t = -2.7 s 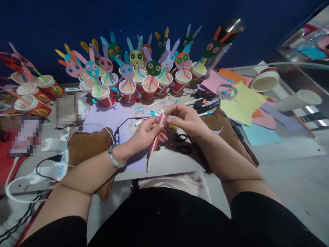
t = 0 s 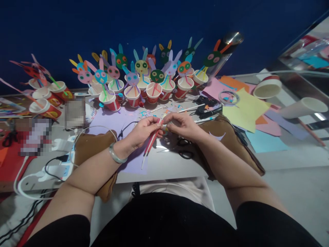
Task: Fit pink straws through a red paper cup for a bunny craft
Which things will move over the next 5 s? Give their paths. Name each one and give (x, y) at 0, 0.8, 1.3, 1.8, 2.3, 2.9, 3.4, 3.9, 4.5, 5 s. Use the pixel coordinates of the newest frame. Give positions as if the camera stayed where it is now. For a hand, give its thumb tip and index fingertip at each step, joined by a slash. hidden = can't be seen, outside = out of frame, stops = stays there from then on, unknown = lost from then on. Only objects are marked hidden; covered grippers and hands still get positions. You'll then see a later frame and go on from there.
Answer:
left hand: (165, 123)/(161, 124) (162, 121)/(160, 123) (163, 119)/(158, 122) (162, 119)/(158, 120) (163, 118)/(161, 117) (163, 121)/(162, 116) (164, 124)/(162, 120) (168, 125)/(162, 124) (165, 120)/(160, 120) (163, 121)/(161, 121)

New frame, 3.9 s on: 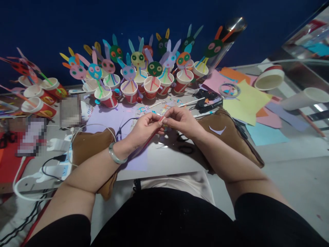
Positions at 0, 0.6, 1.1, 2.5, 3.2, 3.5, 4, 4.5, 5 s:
bundle of pink and white straws: (151, 138) (153, 130) (151, 135) (152, 136) (155, 137) (155, 137) (157, 136) (158, 137) (161, 139)
left hand: (168, 121)/(161, 120) (164, 115)/(158, 116) (162, 117)/(160, 117) (160, 115)/(158, 119) (162, 122)/(160, 121) (163, 120)/(162, 121) (165, 120)/(164, 121) (168, 121)/(164, 122) (169, 121)/(164, 124)

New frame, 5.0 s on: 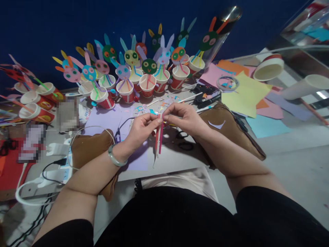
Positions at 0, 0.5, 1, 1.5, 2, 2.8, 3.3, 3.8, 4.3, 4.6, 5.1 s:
bundle of pink and white straws: (159, 138) (159, 139) (150, 136) (148, 135) (151, 131) (148, 138) (149, 138) (148, 135) (151, 136) (142, 132) (143, 128)
roll of clear tape: hidden hidden (168, 119) (167, 119) (171, 117) (169, 121) (167, 117) (164, 113) (162, 113) (155, 107) (149, 105)
left hand: (165, 119)/(161, 122) (161, 114)/(159, 121) (157, 113)/(156, 118) (158, 112)/(156, 118) (159, 114)/(158, 113) (166, 117)/(155, 117) (160, 112)/(154, 117) (155, 109)/(151, 115) (157, 111)/(158, 111) (147, 100)/(145, 105) (140, 102)/(139, 104)
right hand: (160, 119)/(163, 117) (159, 118)/(162, 117) (157, 124)/(160, 115) (157, 123)/(161, 114) (161, 120)/(162, 113) (157, 130)/(161, 114) (161, 125)/(163, 115) (165, 114)/(161, 113) (160, 114)/(158, 113) (168, 116)/(167, 106) (188, 145)/(187, 141)

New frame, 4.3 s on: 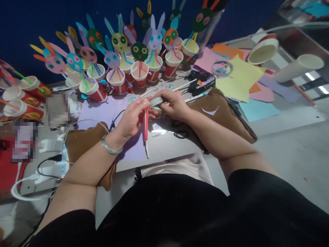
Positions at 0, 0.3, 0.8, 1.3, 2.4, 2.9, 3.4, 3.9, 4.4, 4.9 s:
bundle of pink and white straws: (146, 126) (137, 123) (137, 118) (138, 116) (139, 118) (139, 118) (138, 119) (132, 112) (131, 114) (134, 122)
roll of clear tape: (156, 102) (148, 96) (140, 95) (139, 92) (139, 91) (136, 89) (137, 96) (131, 88) (132, 88) (137, 89)
black-handled scissors: (176, 130) (176, 130) (174, 132) (174, 120) (135, 120) (134, 119) (159, 120) (165, 126) (169, 117) (169, 117)
left hand: (150, 99)/(151, 100) (139, 89)/(138, 95) (133, 91)/(132, 94) (131, 91)/(129, 94) (130, 87)/(132, 94) (129, 86)/(130, 92) (131, 91)/(129, 96) (121, 86)/(119, 91) (121, 85)/(120, 89) (139, 93)/(134, 98)
right hand: (154, 103)/(152, 102) (162, 105)/(161, 95) (183, 133)/(182, 129) (174, 134)/(176, 131) (136, 120)/(148, 128) (132, 119)/(146, 126) (163, 125)/(166, 131) (168, 131)/(170, 126) (164, 109)/(164, 106) (141, 91)/(145, 92)

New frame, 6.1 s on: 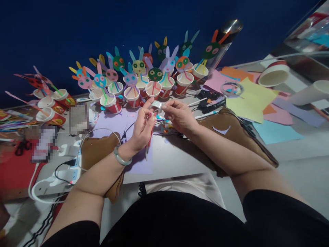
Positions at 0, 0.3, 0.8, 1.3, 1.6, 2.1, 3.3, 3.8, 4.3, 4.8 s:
bundle of pink and white straws: (149, 139) (148, 133) (147, 132) (155, 132) (158, 134) (161, 130) (154, 116) (154, 119) (164, 129) (168, 142)
roll of clear tape: (157, 106) (159, 107) (170, 104) (180, 103) (187, 101) (187, 101) (187, 101) (187, 101) hidden hidden
left hand: (157, 113)/(152, 116) (151, 108)/(147, 114) (146, 106)/(145, 110) (156, 109)/(151, 113) (156, 107)/(151, 112) (150, 112)/(153, 112) (162, 115)/(157, 118) (163, 117)/(158, 121) (172, 132)/(164, 136) (176, 140)/(174, 142)
right hand: (160, 105)/(167, 108) (160, 109)/(168, 104) (164, 111)/(173, 108) (164, 109)/(171, 112) (153, 130)/(160, 131) (155, 127)/(162, 129) (154, 125)/(160, 125) (155, 131)/(161, 129) (164, 107)/(163, 112) (171, 111)/(167, 117)

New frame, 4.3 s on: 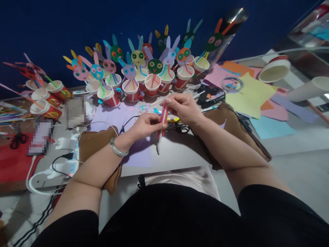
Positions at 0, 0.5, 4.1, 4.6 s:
bundle of pink and white straws: (163, 122) (167, 135) (156, 116) (161, 121)
left hand: (171, 126)/(163, 129) (175, 133)/(173, 135) (164, 115)/(159, 114) (172, 122)/(163, 121)
right hand: (163, 99)/(162, 105) (171, 104)/(166, 110) unknown

